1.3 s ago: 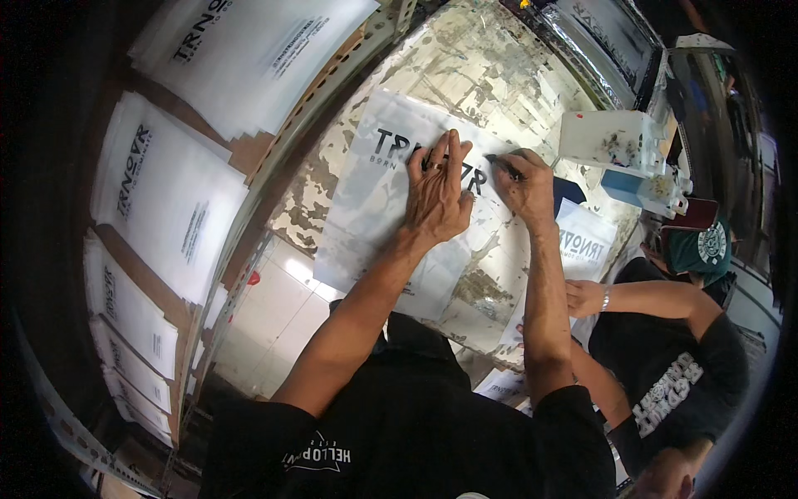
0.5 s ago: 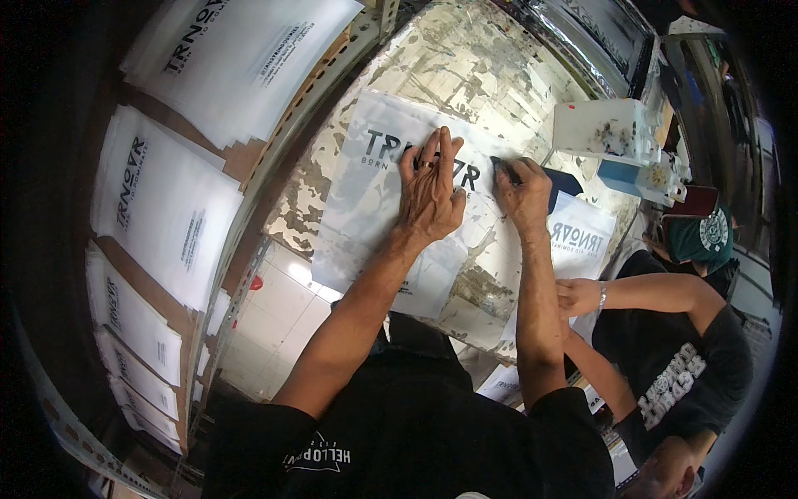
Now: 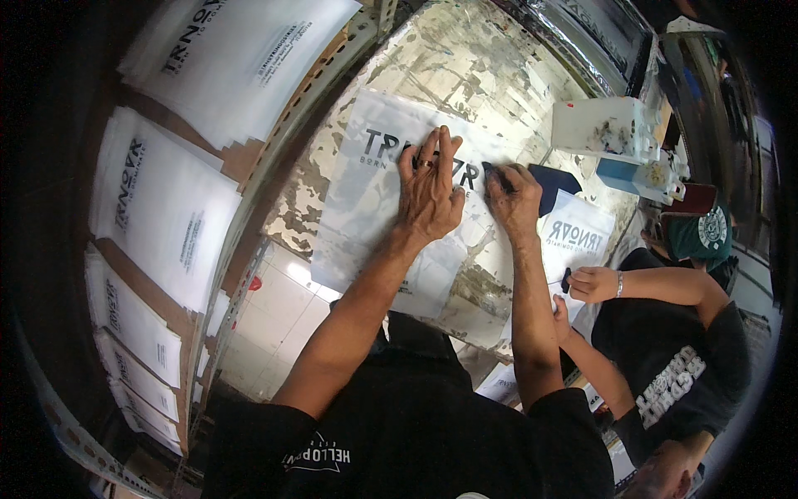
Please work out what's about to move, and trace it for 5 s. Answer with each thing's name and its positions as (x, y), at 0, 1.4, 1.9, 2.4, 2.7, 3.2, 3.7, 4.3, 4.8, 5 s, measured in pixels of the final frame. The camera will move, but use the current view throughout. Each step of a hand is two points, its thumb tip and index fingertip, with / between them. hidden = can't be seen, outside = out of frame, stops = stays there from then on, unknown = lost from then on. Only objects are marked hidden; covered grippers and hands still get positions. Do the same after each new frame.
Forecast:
frosted TRNOVR plastic bag: (391, 206) (391, 206) (391, 206) (391, 206) (391, 206) (415, 222) (423, 228) (473, 335) (529, 488) (540, 470)
small dark wiping cloth: (495, 173) (494, 213) (490, 207) (490, 212) (492, 213) (480, 243) (497, 339) (476, 391) (445, 409) (437, 407)
left hand: (457, 191)/(443, 130) (454, 199)/(446, 146) (454, 198)/(446, 145) (454, 197)/(447, 144) (453, 196)/(446, 144) (449, 199)/(428, 135) (417, 138)/(435, 91) (452, 266)/(514, 245) (517, 438)/(562, 435) (550, 412)/(580, 404)
right hand: (491, 178)/(497, 168) (488, 211)/(493, 206) (483, 206)/(491, 203) (484, 209)/(491, 205) (483, 209)/(490, 206) (475, 242)/(484, 235) (492, 336)/(501, 331) (476, 387)/(481, 387) (447, 406)/(448, 406) (439, 405)/(441, 405)

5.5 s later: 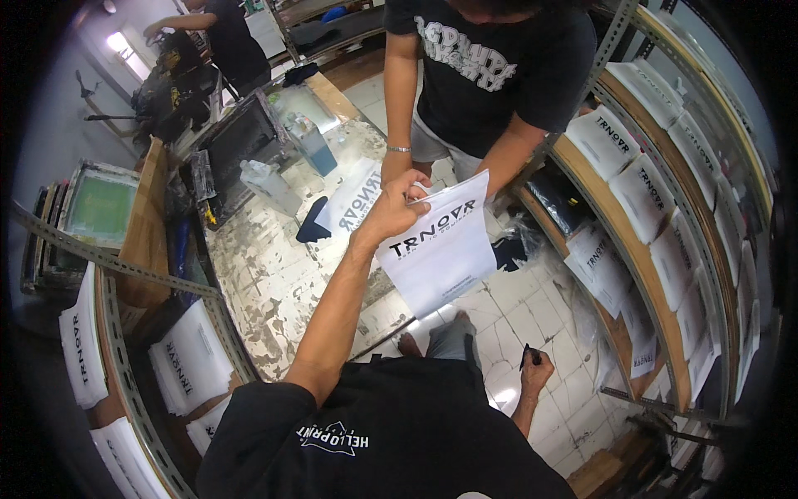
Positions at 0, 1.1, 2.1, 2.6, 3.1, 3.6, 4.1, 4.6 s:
frosted TRNOVR plastic bag: (439, 249) (419, 217) (396, 186) (398, 146) (396, 157) (385, 182) (380, 196) (375, 197)
frosted TRNOVR plastic bag: (359, 202) (359, 202) (359, 202) (388, 230) (374, 248) (348, 246) stops
small dark wiping cloth: (530, 356) (495, 275) (407, 284) (378, 285) (344, 319) (409, 284) (415, 271) (402, 249)
left hand: (426, 209)/(427, 185) (395, 173)/(386, 155) (358, 159)/(350, 146) (388, 131)/(383, 114) (384, 137)/(378, 116) (350, 184)/(340, 174) (342, 202)/(329, 189) (308, 179)/(251, 193)
right hand: (528, 352)/(531, 354) (489, 275)/(491, 271) (399, 285)/(403, 284) (373, 288)/(374, 286) (340, 328)/(341, 323) (404, 284)/(405, 281) (410, 272)/(409, 268) (397, 250)/(398, 246)

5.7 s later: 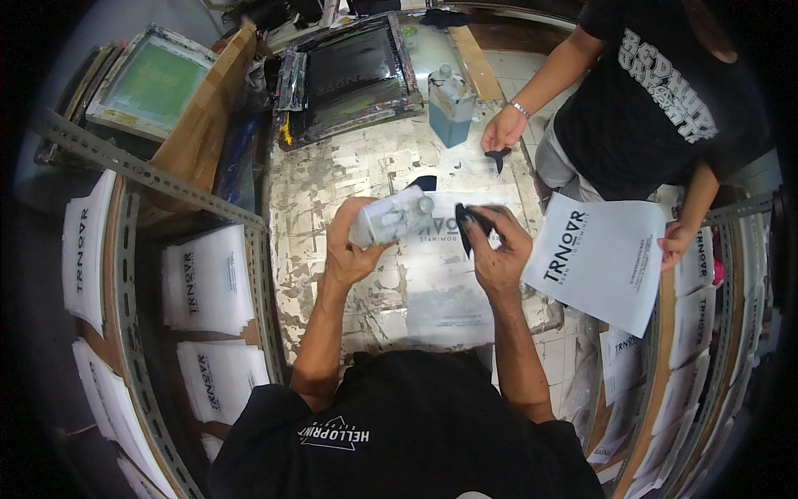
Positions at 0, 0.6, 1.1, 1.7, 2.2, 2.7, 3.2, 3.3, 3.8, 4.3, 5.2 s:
small dark wiping cloth: (469, 226) (422, 226) (346, 176) (498, 296) (512, 291) (519, 280) (489, 268) (510, 258) (490, 268) (478, 272) (511, 257)
stained white plastic bottle: (393, 218) (325, 233) (316, 195) stops
left hand: (394, 240)/(377, 205) (366, 241)/(388, 200) (331, 210)/(302, 188) (363, 263)/(338, 244) (454, 311)/(439, 262) (457, 305)/(440, 255) (457, 309)/(435, 252) (455, 310)/(434, 252) unknown
right hand: (467, 221)/(473, 207) (417, 226)/(414, 214) (343, 178)/(342, 168) (498, 293)/(499, 281) (510, 288)/(512, 282) (518, 278)/(522, 271) (489, 274)/(491, 266) (509, 263)/(511, 256) (492, 274)/(492, 269) (481, 276)/(479, 269) (510, 260)/(512, 256)

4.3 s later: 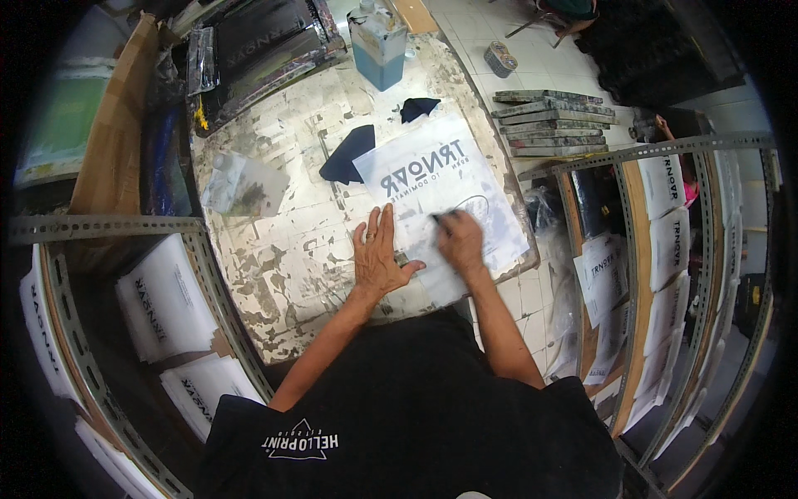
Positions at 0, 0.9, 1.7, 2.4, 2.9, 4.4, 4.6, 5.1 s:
small dark wiping cloth: (439, 221) (472, 199) (446, 210) (471, 189) (424, 179) (432, 185) (503, 202) (479, 198)
stained white plastic bottle: (247, 186) (247, 186) (247, 186) (232, 187) (367, 190) (265, 210) stops
right hand: (443, 225)/(439, 218) (472, 202)/(473, 197) (451, 214)/(450, 207) (468, 189)/(469, 177) (429, 183)/(430, 163) (425, 190)/(424, 175) (500, 203)/(502, 192) (478, 203)/(479, 194)

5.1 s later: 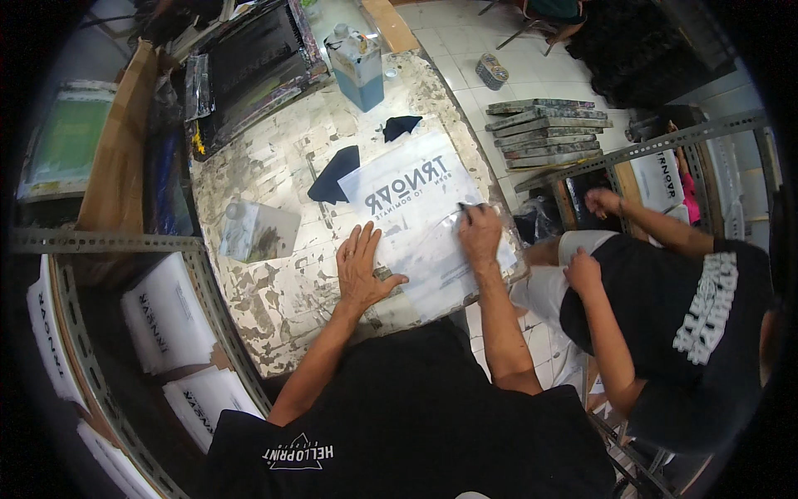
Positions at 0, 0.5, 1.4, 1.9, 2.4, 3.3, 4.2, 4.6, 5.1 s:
small dark wiping cloth: (465, 211) (440, 222) (448, 216) (437, 224) (476, 215) (476, 218) (417, 242) (440, 225) (471, 225)
right hand: (465, 216)/(465, 207) (449, 224)/(449, 217) (450, 224)/(449, 217) (441, 230)/(440, 222) (477, 220)/(479, 213) (473, 224)/(475, 216) (430, 243)/(425, 236) (443, 229)/(442, 226) (474, 228)/(474, 220)

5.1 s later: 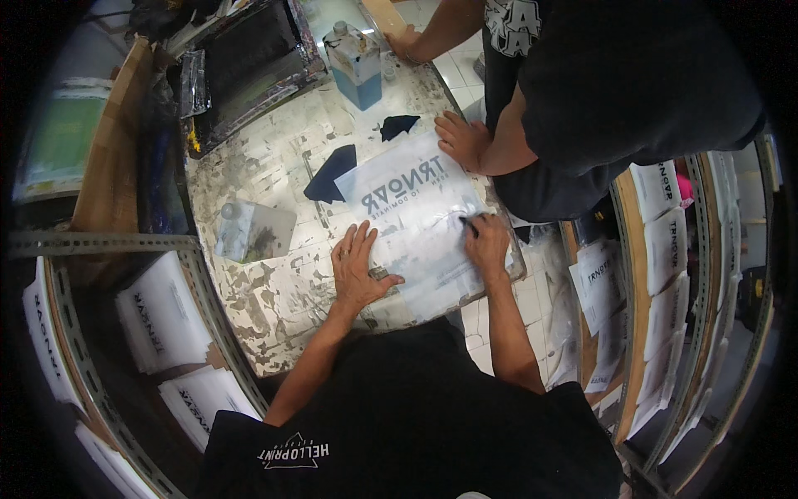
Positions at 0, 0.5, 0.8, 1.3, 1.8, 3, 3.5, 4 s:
small dark wiping cloth: (468, 225) (469, 216) (471, 229) (470, 220) (471, 229) (508, 220) (456, 90) (435, 119)
plastic bottle of blue liquid: (354, 69) (354, 69) (354, 69) (354, 69) (354, 69) (342, 60) (408, 107) (343, 122)
left hand: (403, 280)/(372, 232) (404, 280)/(374, 232) (405, 280)/(374, 232) (404, 281)/(373, 233) (404, 280)/(374, 232) (357, 58)/(324, 51) (396, 126)/(396, 88) (383, 133)/(398, 106)
right hand: (471, 228)/(471, 220) (472, 221)/(473, 214) (474, 234)/(474, 227) (473, 224)/(474, 217) (472, 234)/(473, 225) (505, 218)/(507, 210) (459, 99)/(461, 83) (432, 118)/(433, 113)

